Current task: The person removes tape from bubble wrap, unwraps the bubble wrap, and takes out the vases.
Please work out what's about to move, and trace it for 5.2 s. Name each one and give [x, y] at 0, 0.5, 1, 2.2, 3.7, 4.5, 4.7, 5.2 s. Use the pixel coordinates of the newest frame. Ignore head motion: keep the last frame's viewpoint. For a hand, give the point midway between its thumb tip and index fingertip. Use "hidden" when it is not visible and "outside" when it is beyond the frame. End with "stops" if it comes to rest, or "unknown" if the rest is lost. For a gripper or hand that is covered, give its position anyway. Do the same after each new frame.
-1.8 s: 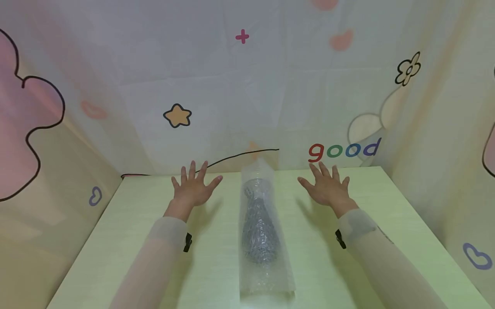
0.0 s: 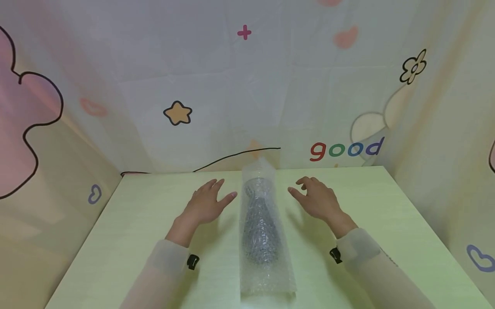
left hand: [233, 184] [241, 190] [247, 197] [252, 203] [256, 203] stops
right hand: [293, 185] [289, 187] [284, 189] [268, 196] stops

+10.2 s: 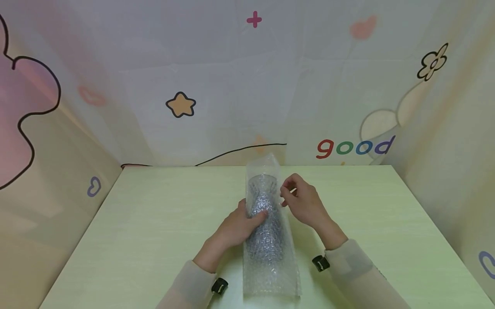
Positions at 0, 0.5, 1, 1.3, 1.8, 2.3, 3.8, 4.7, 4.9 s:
right hand: [282, 186] [283, 185] [283, 186] [283, 186] [282, 183] [281, 189] [289, 190] [296, 191] [298, 191]

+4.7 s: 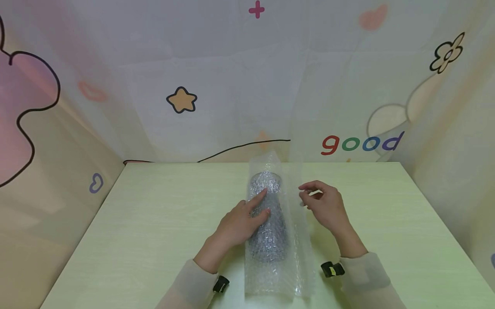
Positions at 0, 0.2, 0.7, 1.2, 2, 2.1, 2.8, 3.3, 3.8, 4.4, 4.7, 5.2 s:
right hand: [299, 189] [302, 189] [306, 189] [308, 190] [310, 191] [311, 191] stops

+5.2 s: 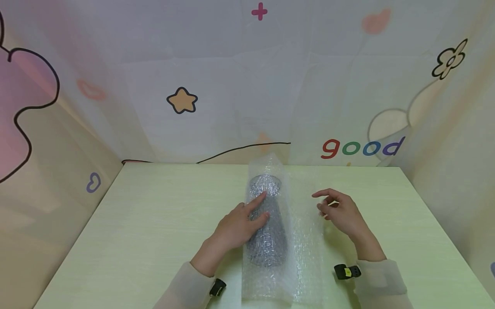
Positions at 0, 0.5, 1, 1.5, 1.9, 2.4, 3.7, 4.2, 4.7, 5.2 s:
right hand: [314, 197] [315, 199] [315, 201] [314, 204] [313, 205] [313, 206] [315, 208] [316, 211] stops

